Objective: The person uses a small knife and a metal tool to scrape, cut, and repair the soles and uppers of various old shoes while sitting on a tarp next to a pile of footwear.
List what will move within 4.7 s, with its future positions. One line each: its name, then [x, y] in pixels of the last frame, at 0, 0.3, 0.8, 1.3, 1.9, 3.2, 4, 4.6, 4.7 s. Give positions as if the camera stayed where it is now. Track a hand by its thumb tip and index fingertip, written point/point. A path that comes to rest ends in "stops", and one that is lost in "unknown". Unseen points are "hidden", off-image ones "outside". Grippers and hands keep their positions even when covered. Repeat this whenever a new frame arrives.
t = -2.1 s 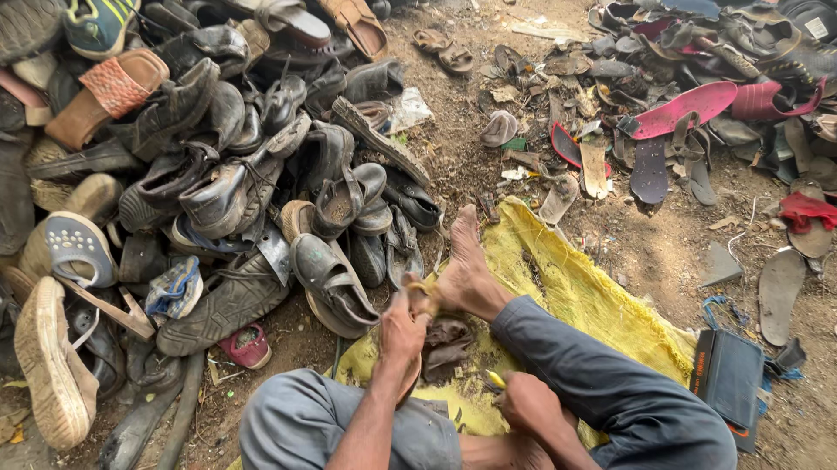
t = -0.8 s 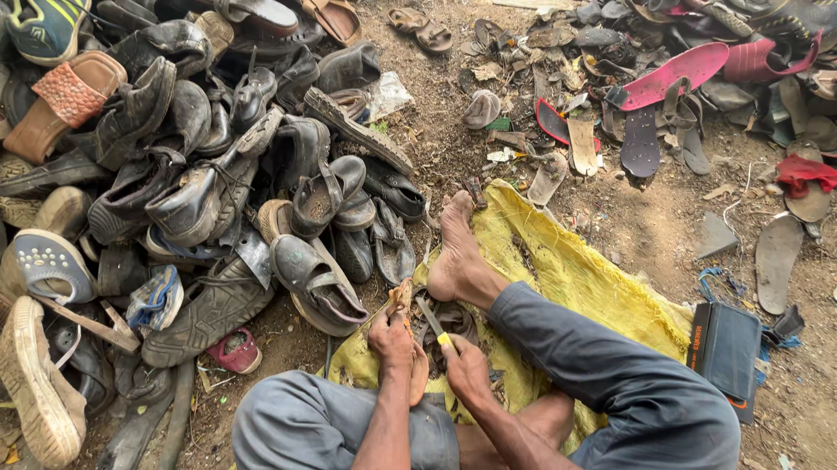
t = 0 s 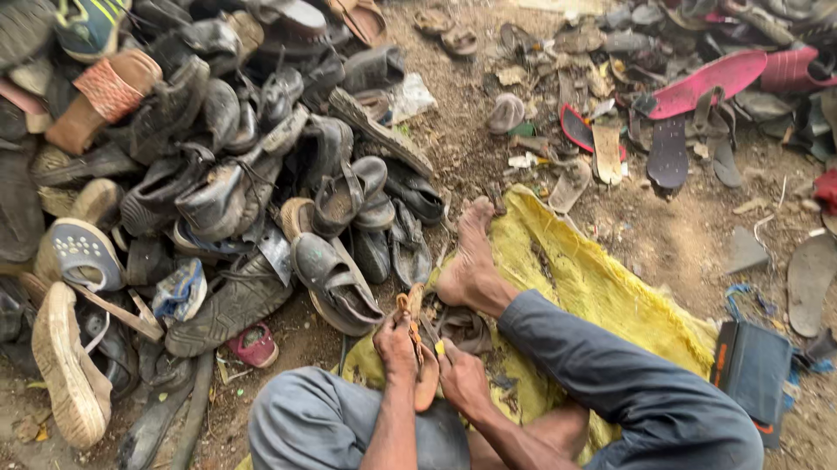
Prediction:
yellow-handled knife: [437, 343] [434, 342] [434, 347] [431, 348] [444, 386] outside [475, 343] [428, 369] [450, 375]
tan sandal with orange straps: [420, 347] [418, 347] [416, 349] [410, 340] [394, 344] [729, 46] hidden hidden hidden
thin brown-grey sandal sole: hidden hidden hidden hidden [425, 370] [465, 376] [222, 399] hidden hidden
left hand: [404, 314]/[407, 309] [402, 315]/[405, 313] [395, 318]/[401, 316] [391, 312]/[397, 320] [374, 321]/[377, 318] [419, 323]/[415, 324] [172, 410]/[171, 396] [427, 366]/[358, 340] [464, 376]/[410, 346]
right hand: [440, 348]/[441, 333] [436, 348]/[437, 336] [441, 355]/[443, 344] [435, 360]/[438, 344] [447, 391]/[445, 376] [498, 285]/[493, 280] [477, 351]/[476, 357] [434, 380]/[414, 371] [441, 375]/[419, 371]

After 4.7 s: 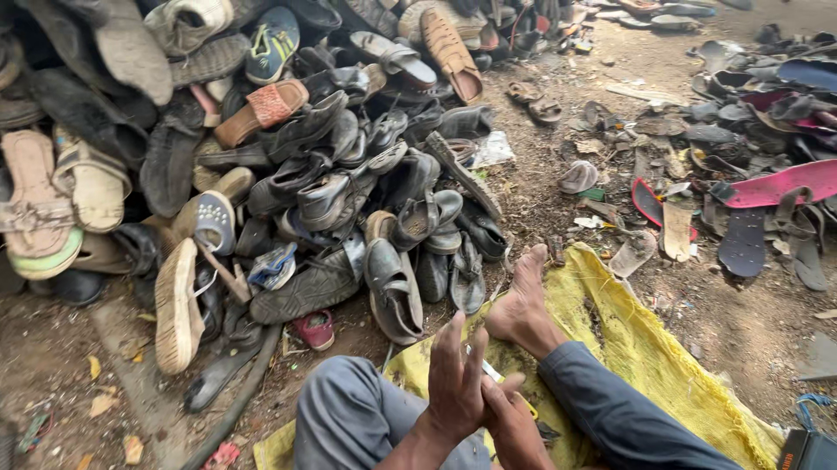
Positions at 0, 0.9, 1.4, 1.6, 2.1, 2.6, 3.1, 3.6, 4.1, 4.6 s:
yellow-handled knife: [504, 384] [512, 365] [512, 365] [512, 365] [512, 365] [521, 365] [525, 369] [548, 379] [538, 370] [529, 351]
grey sandal with wide straps: [392, 290] [392, 290] [392, 290] [392, 290] [392, 290] [392, 290] [392, 290] [463, 300] [488, 336] [490, 328]
left hand: [520, 378]/[480, 331] [542, 434]/[540, 374] [553, 454]/[579, 403] [519, 373]/[502, 335] [517, 425]/[517, 385] [449, 329]/[422, 349] [457, 326]/[445, 315] [443, 334]/[438, 340] [495, 353]/[482, 338] [498, 347]/[493, 345]
right hand: [492, 389]/[471, 381] [566, 236]/[547, 271] [558, 245]/[541, 275] [559, 323]/[552, 326] [484, 394]/[487, 372] [523, 370]/[540, 380] [500, 387]/[515, 371] [542, 389]/[547, 388] [564, 384]/[559, 368] [526, 386]/[528, 368]

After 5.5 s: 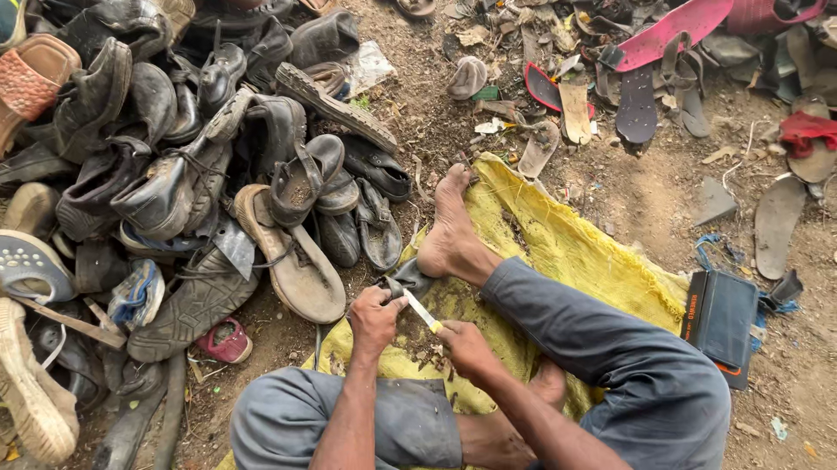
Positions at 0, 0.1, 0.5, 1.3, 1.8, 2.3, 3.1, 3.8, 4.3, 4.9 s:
yellow-handled knife: [430, 321] [435, 328] [427, 336] [404, 359] [415, 376] [470, 383] [463, 347] [437, 320] [445, 364] [456, 371]
grey sandal with wide straps: [399, 287] [400, 284] [403, 285] [402, 292] [412, 295] [459, 303] [459, 305] [409, 315] [408, 316] [414, 307]
left hand: [405, 300]/[397, 299] [404, 301]/[398, 296] [406, 299]/[397, 299] [393, 296]/[393, 298] [410, 327]/[401, 322] [487, 322]/[475, 327] [445, 341]/[448, 333] [403, 288]/[405, 298] [401, 289]/[399, 296] [408, 282]/[411, 289]
right hand: [443, 327]/[440, 334] [441, 333]/[437, 341] [431, 345]/[432, 349] [407, 363]/[408, 357] [416, 382]/[421, 391] [464, 387]/[466, 382] [459, 355]/[467, 360] [439, 326]/[444, 326] [444, 368]/[453, 366] [458, 380]/[470, 379]

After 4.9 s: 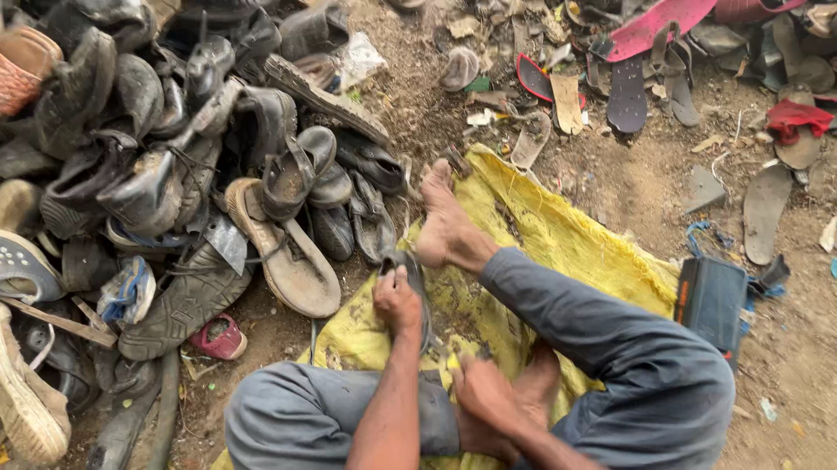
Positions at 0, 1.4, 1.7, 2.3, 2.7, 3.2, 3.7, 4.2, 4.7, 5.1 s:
yellow-handled knife: [452, 362] [418, 314] [419, 335] [472, 389] [469, 358] [466, 327] [473, 348] [416, 290] [426, 292] [434, 284]
grey sandal with wide straps: [409, 298] [407, 308] [412, 308] [403, 307] [411, 333] [412, 296] stops
grey sandal upper strap piece: hidden [400, 326] [398, 330] [378, 365] [386, 377] [360, 309] [377, 265] [389, 299] [342, 285] [364, 287]
left hand: [403, 272]/[406, 279] [399, 319]/[377, 315] [392, 324]/[382, 326] [377, 375]/[357, 376] [394, 397]/[375, 394] [376, 307]/[371, 317] [394, 270]/[387, 278] [386, 300]/[376, 297] [357, 289]/[341, 288] [384, 292]/[362, 301]
right hand: [454, 370]/[465, 368] [453, 165]/[457, 195] [452, 168]/[463, 201] [444, 174]/[451, 190] [448, 390]/[442, 385] [476, 346]/[469, 322] [487, 374]/[480, 342] [428, 301]/[420, 293] [419, 311]/[428, 290] [426, 308]/[435, 286]

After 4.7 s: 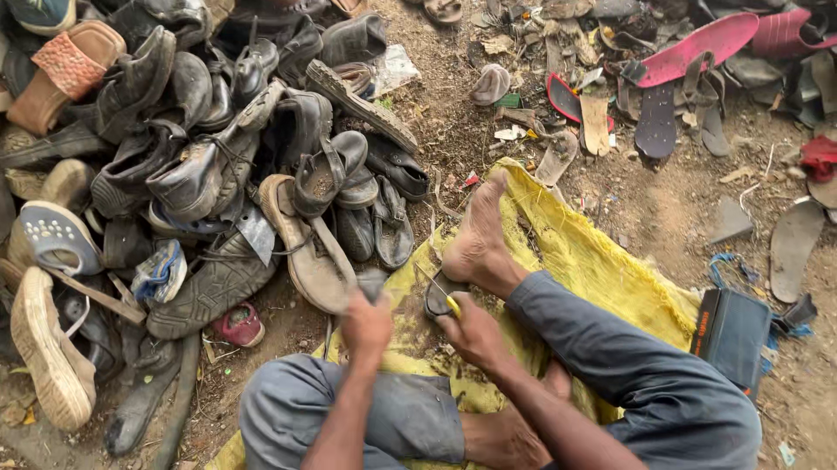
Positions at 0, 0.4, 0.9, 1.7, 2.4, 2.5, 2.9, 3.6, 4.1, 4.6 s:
yellow-handled knife: [450, 302] [458, 295] [440, 293] [594, 139] [516, 282] [505, 285] [406, 239] [495, 291] [491, 316] [479, 299]
grey sandal with wide straps: [442, 295] [442, 295] [442, 295] [442, 295] [375, 346] [166, 391] hidden hidden hidden hidden
grey sandal upper strap piece: [370, 287] [390, 291] [420, 297] [580, 148] hidden hidden hidden hidden hidden hidden
small dark grey sandal: [391, 226] [391, 226] [391, 226] [391, 226] [391, 226] [391, 226] [385, 223] [451, 294] [445, 273] [456, 277]
left hand: [384, 292]/[369, 290] [409, 298]/[387, 305] [436, 313]/[423, 297] [373, 291]/[390, 302] [346, 347]/[341, 356] [205, 404]/[205, 409] [294, 313]/[297, 302] [435, 304]/[417, 299] [445, 286]/[434, 288] [445, 299]/[441, 300]
right hand: [442, 319]/[452, 300] [448, 317]/[458, 297] [442, 301]/[446, 299] [476, 279]/[485, 274] [504, 294]/[505, 283] [494, 295]/[493, 302] [383, 254]/[394, 260] [485, 293]/[483, 314] [490, 322]/[498, 327] [486, 309]/[480, 295]

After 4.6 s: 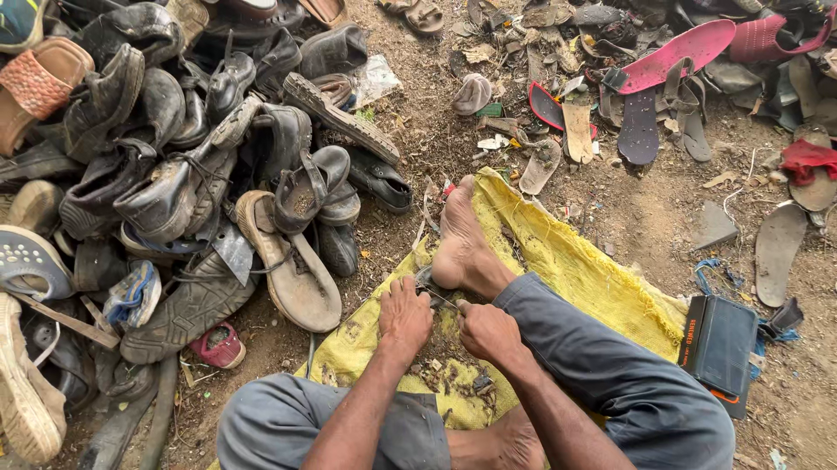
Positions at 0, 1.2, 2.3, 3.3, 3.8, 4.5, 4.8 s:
yellow-handled knife: [456, 307] [459, 329] [434, 360] [439, 375] [449, 301] [476, 344] [461, 346]
small dark grey sandal: [429, 287] [430, 285] [429, 294] [436, 316] [434, 316] [444, 314] [451, 316]
left hand: [423, 308]/[418, 309] [433, 309]/[429, 304] [431, 305]/[426, 298] [425, 301]/[430, 297] [418, 308]/[424, 300] [449, 297]/[445, 290] [452, 304]/[449, 296]
right hand: [464, 317]/[458, 303] [457, 330]/[451, 319] [436, 370]/[436, 350] [435, 381]/[442, 362] [444, 317]/[451, 316] [479, 356]/[474, 365] [461, 348]/[463, 362]

